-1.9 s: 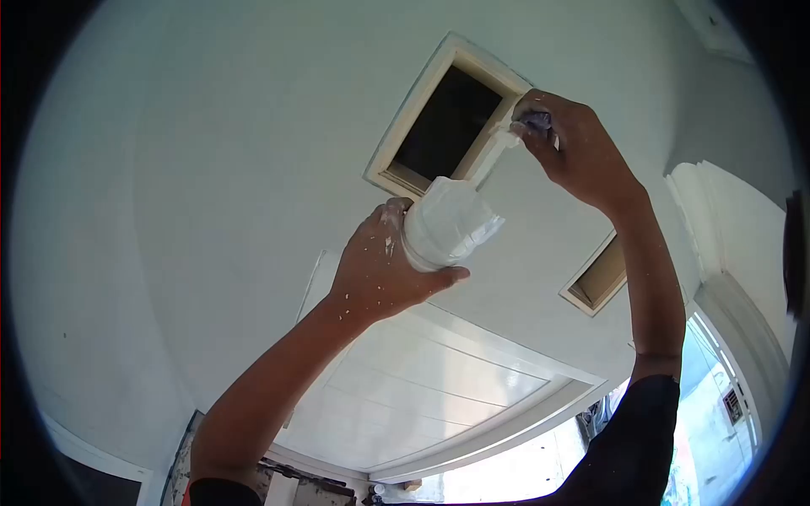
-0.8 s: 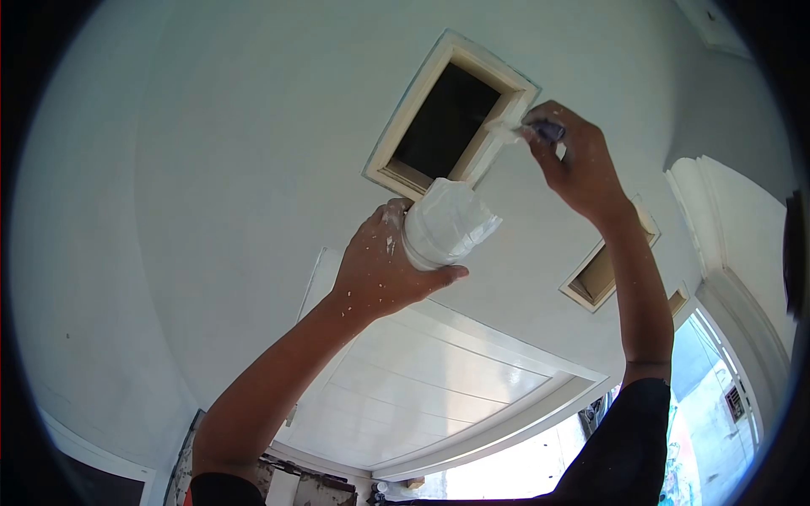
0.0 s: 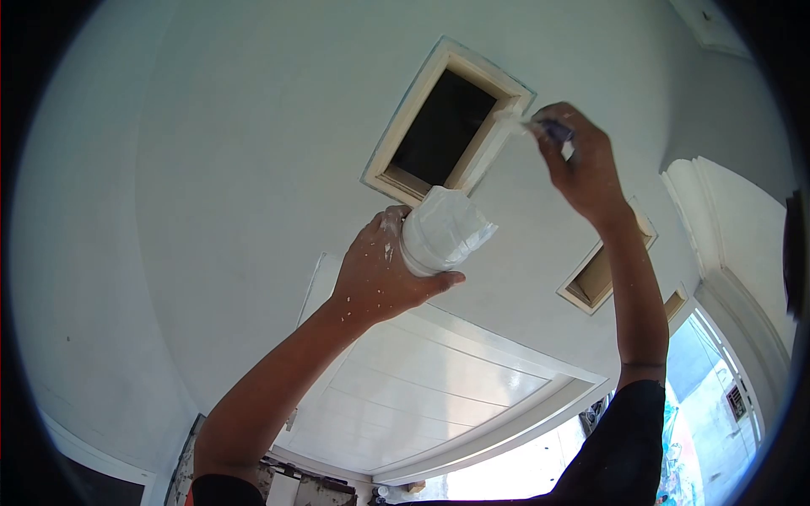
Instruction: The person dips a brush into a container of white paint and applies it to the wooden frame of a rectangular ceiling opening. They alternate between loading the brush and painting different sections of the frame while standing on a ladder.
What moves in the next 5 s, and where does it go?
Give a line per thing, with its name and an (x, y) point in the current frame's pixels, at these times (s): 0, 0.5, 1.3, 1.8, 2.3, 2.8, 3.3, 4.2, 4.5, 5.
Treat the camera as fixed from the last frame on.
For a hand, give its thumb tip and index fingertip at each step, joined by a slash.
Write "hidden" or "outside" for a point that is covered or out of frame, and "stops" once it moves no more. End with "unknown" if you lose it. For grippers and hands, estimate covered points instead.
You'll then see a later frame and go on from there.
white plastic paint container: (445, 231) (448, 236) (428, 275) (398, 347) (394, 350) (395, 350) (392, 345) (386, 341) stops
paintbrush with purple handle: (530, 126) (542, 108) (542, 114) (482, 187) (469, 203) (488, 169) (476, 159) (467, 168) (469, 173) (470, 183)
left hand: (457, 281)/(405, 214) (457, 285)/(410, 220) (451, 325)/(392, 254) (418, 389)/(368, 324) (411, 395)/(365, 328) (411, 396)/(364, 328) (408, 393)/(360, 325) (404, 388)/(356, 321) unknown
right hand: (534, 129)/(540, 121) (546, 106)/(550, 101) (550, 118)/(551, 108) (491, 188)/(494, 175) (476, 209)/(475, 197) (493, 169)/(493, 160) (477, 142)/(484, 145) (463, 150)/(475, 155) (462, 160)/(470, 162) (475, 169)/(477, 170)

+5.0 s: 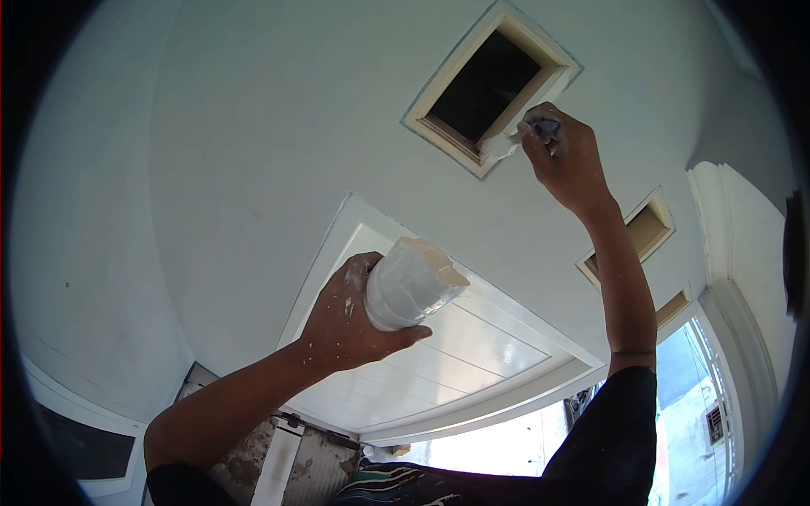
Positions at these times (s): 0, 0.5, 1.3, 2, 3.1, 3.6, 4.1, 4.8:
white plastic paint container: (413, 285) (413, 285) (411, 284) (412, 285) (412, 284) (411, 284) (404, 285) (390, 286)
paintbrush with purple handle: (519, 138) (519, 158) (548, 108) (520, 103) (526, 127) (626, 77) (544, 335) (452, 396)
left hand: (425, 336)/(380, 259) (426, 336)/(380, 260) (426, 335)/(380, 260) (427, 336)/(381, 261) (427, 334)/(381, 263) (427, 336)/(381, 260) (424, 333)/(380, 260) (407, 330)/(376, 263)
right hand: (526, 124)/(528, 126) (523, 164)/(523, 154) (549, 107)/(549, 97) (526, 80)/(531, 80) (525, 129)/(523, 115) (633, 83)/(634, 75) (575, 351)/(568, 329) (462, 394)/(458, 387)

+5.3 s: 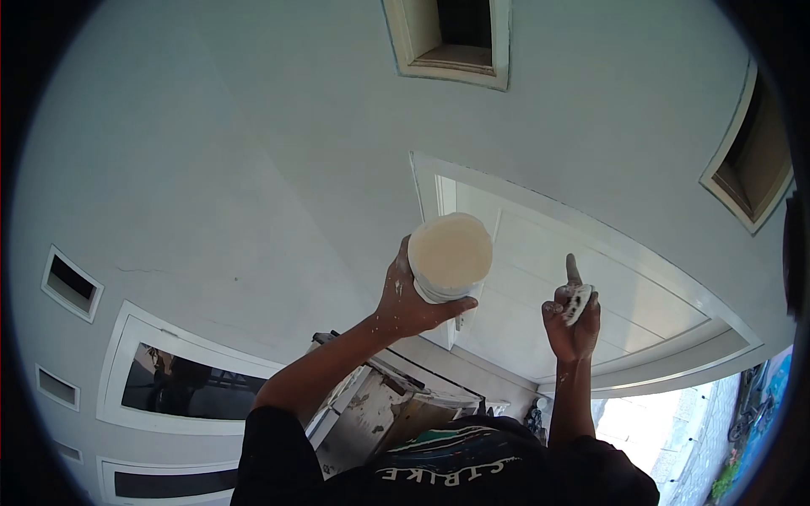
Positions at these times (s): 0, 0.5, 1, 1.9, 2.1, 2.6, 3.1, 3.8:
white plastic paint container: (449, 257) (467, 303) (478, 321) (484, 340) (487, 341) (482, 318) (479, 313) (477, 310)
paintbrush with purple handle: (576, 299) (599, 288) (533, 355) (532, 380) (545, 373) (547, 331) (577, 325) (557, 336)
left hand: (472, 305)/(437, 235) (469, 328)/(450, 255) (478, 338)/(465, 274) (482, 344)/(473, 300) (482, 351)/(474, 300) (480, 351)/(465, 288) (484, 360)/(459, 280) (484, 360)/(451, 277)
right hand: (596, 298)/(569, 256) (645, 308)/(648, 282) (540, 385)/(548, 369) (539, 408)/(539, 396) (540, 391)/(550, 377) (573, 342)/(577, 332) (615, 341)/(620, 334) (568, 352)/(582, 346)

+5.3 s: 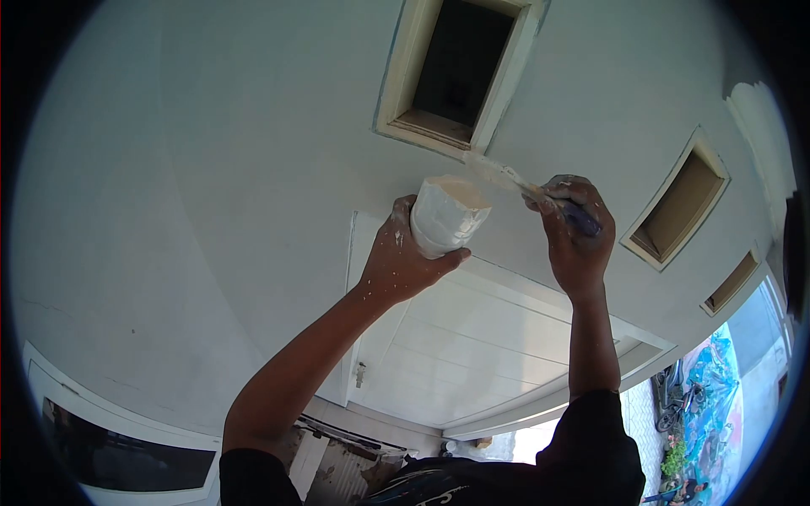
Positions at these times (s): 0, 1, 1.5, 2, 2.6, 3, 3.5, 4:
white plastic paint container: (448, 216) (440, 238) (443, 241) stops
paintbrush with purple handle: (532, 191) (519, 168) (508, 185) (508, 191) (513, 189) (509, 162) (501, 139) (472, 130)
left hand: (466, 255)/(419, 198) (454, 276)/(410, 219) (453, 276)/(411, 220) (454, 277)/(411, 222) stops
right hand: (538, 202)/(551, 190) (524, 181)/(528, 167) (520, 198)/(521, 185) (519, 201)/(524, 189) (520, 200)/(525, 186) (513, 167)/(519, 155) (505, 129)/(508, 126) (474, 112)/(479, 114)

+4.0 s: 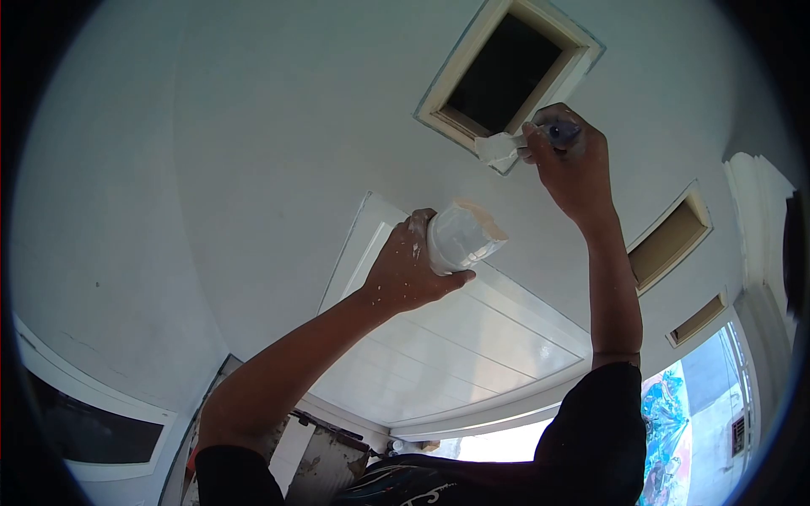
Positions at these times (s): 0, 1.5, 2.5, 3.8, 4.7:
paintbrush with purple handle: (524, 142) (525, 147) (514, 143) (517, 135) (497, 147)
right hand: (531, 126)/(533, 130) (528, 148)/(533, 141) (513, 144)/(518, 134) (517, 128)/(524, 126) (499, 155)/(502, 140)

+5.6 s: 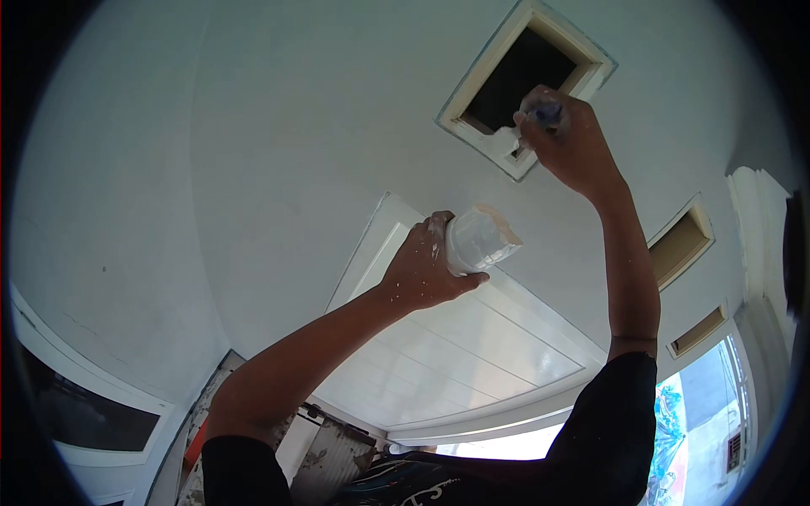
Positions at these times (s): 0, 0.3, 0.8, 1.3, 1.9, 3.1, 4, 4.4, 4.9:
white plastic paint container: (481, 240) (481, 241) (487, 264) (484, 266) (482, 267) (487, 263) stops
paintbrush with purple handle: (521, 130) (525, 135) (568, 141) (583, 177) (559, 151) (532, 140) (524, 127) (545, 137) (545, 140)
left hand: (480, 280)/(451, 217) (478, 280)/(452, 216) (484, 305)/(470, 233) stops
right hand: (517, 118)/(523, 118) (521, 121)/(526, 122) (580, 135)/(577, 133) (606, 194)/(602, 180) (581, 158)/(580, 147) (538, 156)/(544, 138) (532, 137)/(535, 122) (547, 153)/(548, 135) (543, 155)/(544, 126)

